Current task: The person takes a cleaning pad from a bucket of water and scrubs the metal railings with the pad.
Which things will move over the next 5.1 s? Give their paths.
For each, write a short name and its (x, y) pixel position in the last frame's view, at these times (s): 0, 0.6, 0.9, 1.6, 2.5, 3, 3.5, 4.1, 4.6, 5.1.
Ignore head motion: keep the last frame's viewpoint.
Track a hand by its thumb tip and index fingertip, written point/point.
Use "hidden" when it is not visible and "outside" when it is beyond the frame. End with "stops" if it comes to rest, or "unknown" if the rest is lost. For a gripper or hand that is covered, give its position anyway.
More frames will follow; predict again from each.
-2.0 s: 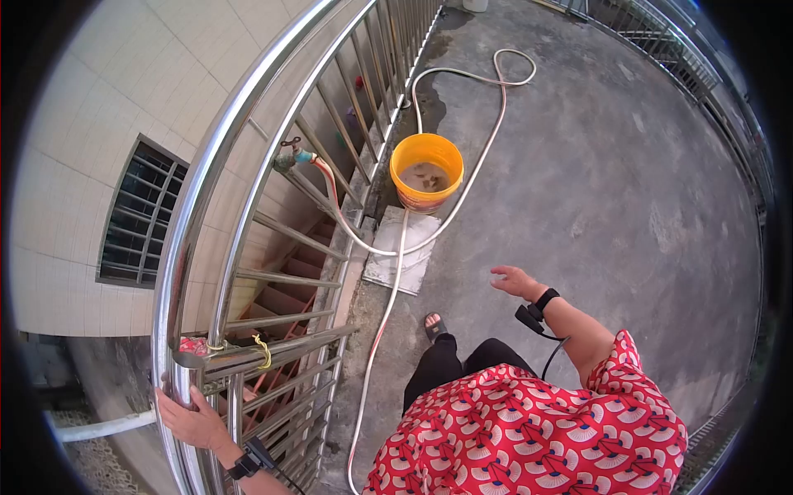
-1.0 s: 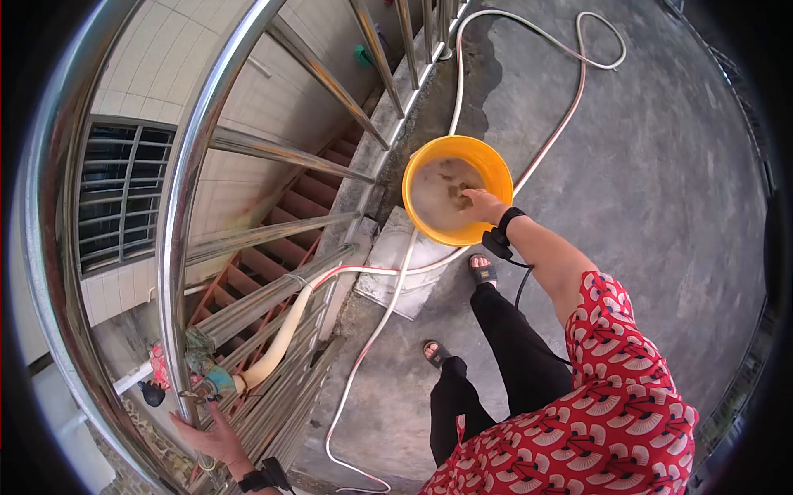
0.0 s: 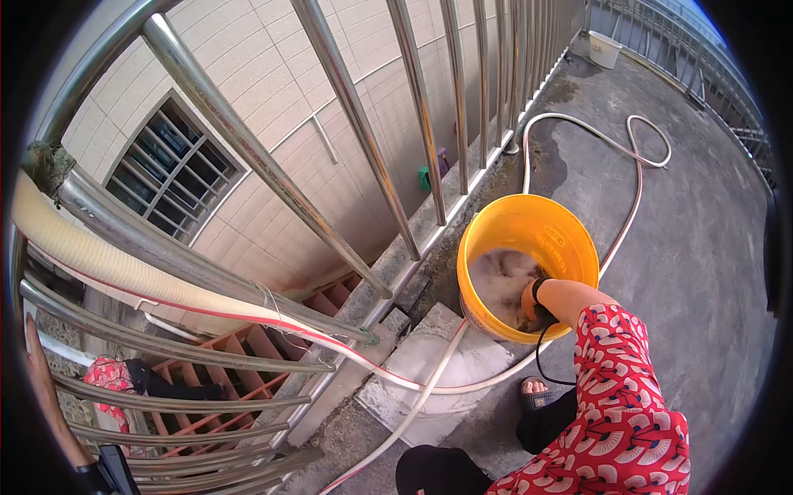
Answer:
grey cleaning pad: (525, 297) (510, 291) (500, 296) (519, 309) (240, 161) hidden hidden (258, 127) (338, 180) (364, 260)
right hand: (529, 329)/(524, 323) (481, 317)/(488, 324) (484, 300)/(480, 297) (507, 326)/(493, 304) (131, 138)/(115, 122) (340, 271)/(327, 251) (352, 276)/(340, 261) (186, 93)/(178, 79) (301, 222)/(285, 196) (385, 303)/(379, 290)

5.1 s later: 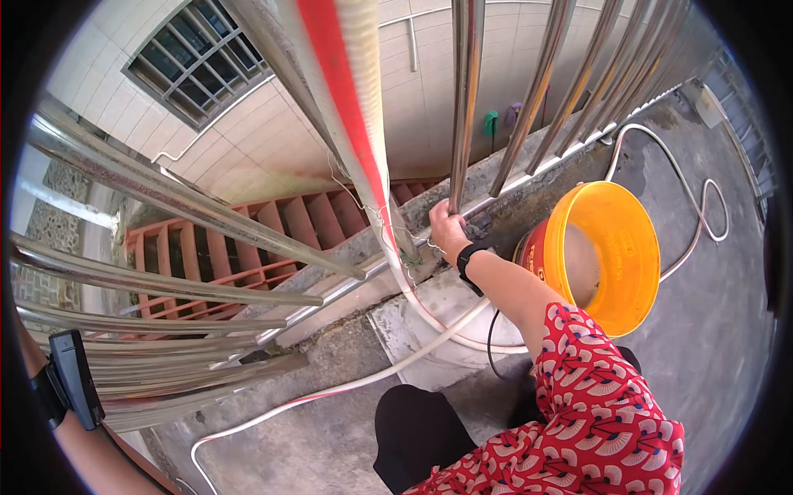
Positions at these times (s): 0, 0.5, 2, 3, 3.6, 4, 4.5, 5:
grey cleaning pad: (464, 167) (442, 220) (443, 168) outside hidden hidden hidden hidden
right hand: (444, 223)/(443, 207) (461, 238)/(455, 234) (446, 177)/(455, 148) outside unknown

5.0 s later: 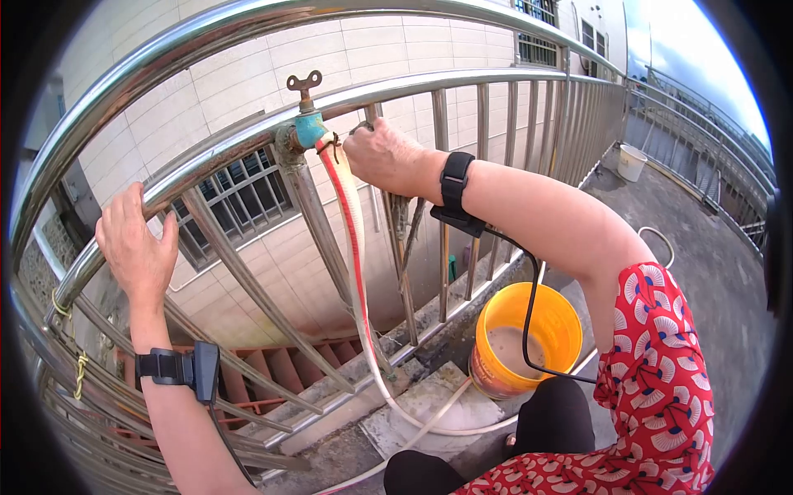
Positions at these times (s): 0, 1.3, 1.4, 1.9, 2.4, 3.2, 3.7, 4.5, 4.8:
grey cleaning pad: (378, 139) (426, 134) (446, 150) (455, 185) hidden hidden hidden (428, 341) (414, 363)
left hand: (159, 215)/(138, 182) (160, 211)/(136, 182) (159, 211)/(136, 182) (162, 209)/(133, 185) (181, 218)/(142, 190) (209, 221)/(161, 194) (172, 205)/(118, 181) (199, 206)/(154, 170) (187, 202)/(145, 186)
right hand: (371, 164)/(364, 156) (433, 129)/(415, 123) (435, 120)/(425, 111) (441, 157)/(434, 154) (444, 303)/(434, 291) (411, 336)/(413, 334) (416, 335)/(418, 333) (416, 348)/(425, 334) (416, 344)/(407, 345)

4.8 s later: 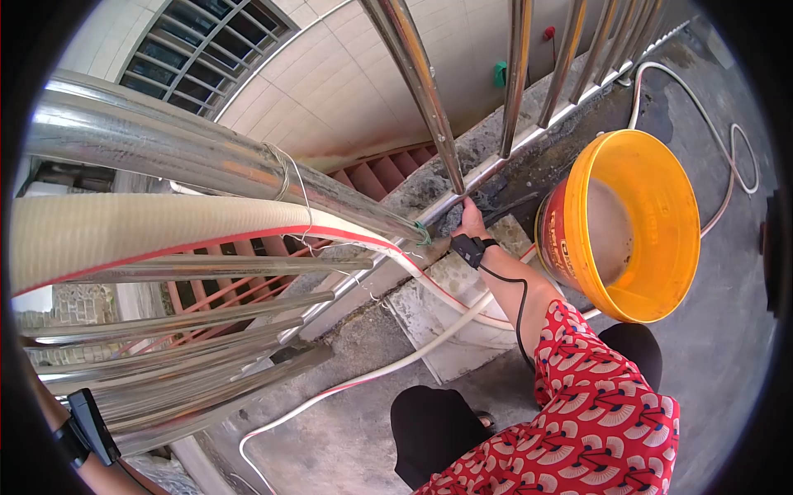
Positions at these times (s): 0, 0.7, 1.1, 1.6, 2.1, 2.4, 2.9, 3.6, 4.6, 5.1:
grey cleaning pad: (458, 215) (445, 225) (395, 205) (370, 193) (305, 163) (376, 204) (347, 183) (396, 205) hidden (127, 164)
right hand: (461, 187)/(448, 187) (449, 206)/(445, 213) (400, 201)/(411, 204) (377, 201)/(380, 210) (298, 120)/(266, 135) (387, 191)/(371, 194) (358, 168)/(334, 168) (392, 204)/(394, 210) unknown

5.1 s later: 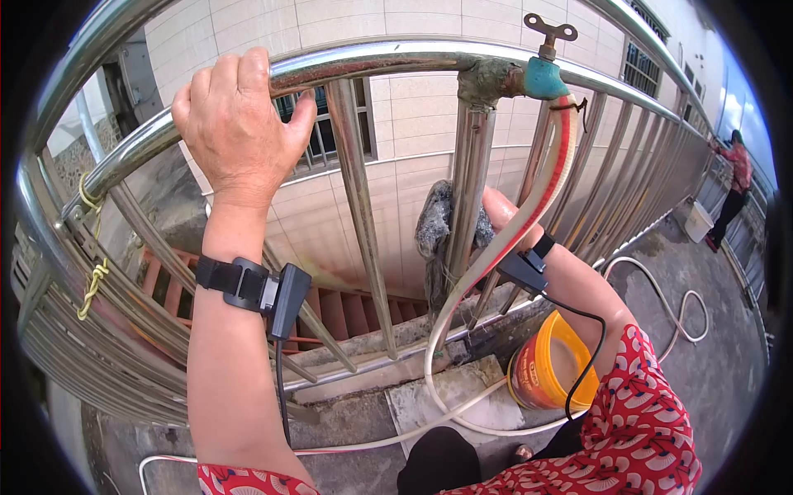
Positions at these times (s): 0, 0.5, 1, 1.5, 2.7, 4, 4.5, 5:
grey cleaning pad: (444, 225) (445, 201) (499, 160) (514, 270) (462, 211) (456, 230) (445, 303) (433, 324)
left hand: (296, 90)/(269, 53) (295, 94)/(267, 53) (303, 88)/(269, 51) (307, 79)/(261, 41) (215, 103)/(189, 96) (187, 112)/(163, 112) (253, 259)/(209, 230) (298, 418)/(269, 414)
right hand: (461, 174)/(435, 187) (470, 152)/(441, 169) (497, 126)/(479, 120) (508, 230)/(506, 224) (437, 198)/(437, 187) (433, 264)/(431, 252) (425, 315)/(429, 298) (426, 345)/(426, 331)

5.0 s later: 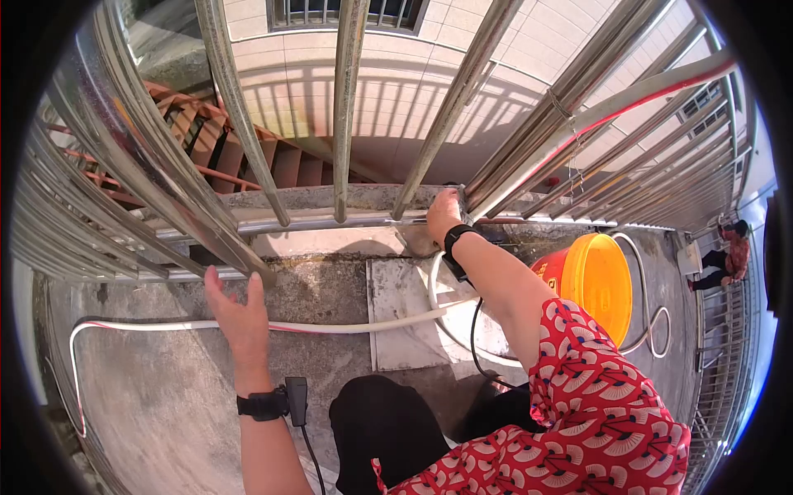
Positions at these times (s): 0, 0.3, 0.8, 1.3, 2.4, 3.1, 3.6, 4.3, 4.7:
grey cleaning pad: (457, 194) (482, 179) (484, 185) (470, 205) (415, 208) (412, 210) (411, 212) (418, 225) (406, 242)
left hand: (255, 272)/(214, 262) (199, 163)/(163, 161) (185, 161)/(164, 160) (189, 163)/(163, 163) (190, 152)/(176, 153) (189, 154)/(194, 163) (188, 151)/(194, 159) (187, 153)/(195, 168) (186, 151)/(177, 167)
right hand: (442, 217)/(445, 200) (482, 166)/(482, 159) (459, 193)/(463, 183) (454, 215)/(454, 206) (416, 205)/(414, 201) (402, 209)/(403, 206) (411, 208)/(413, 203) (412, 252)/(418, 227) (421, 233)/(421, 227)

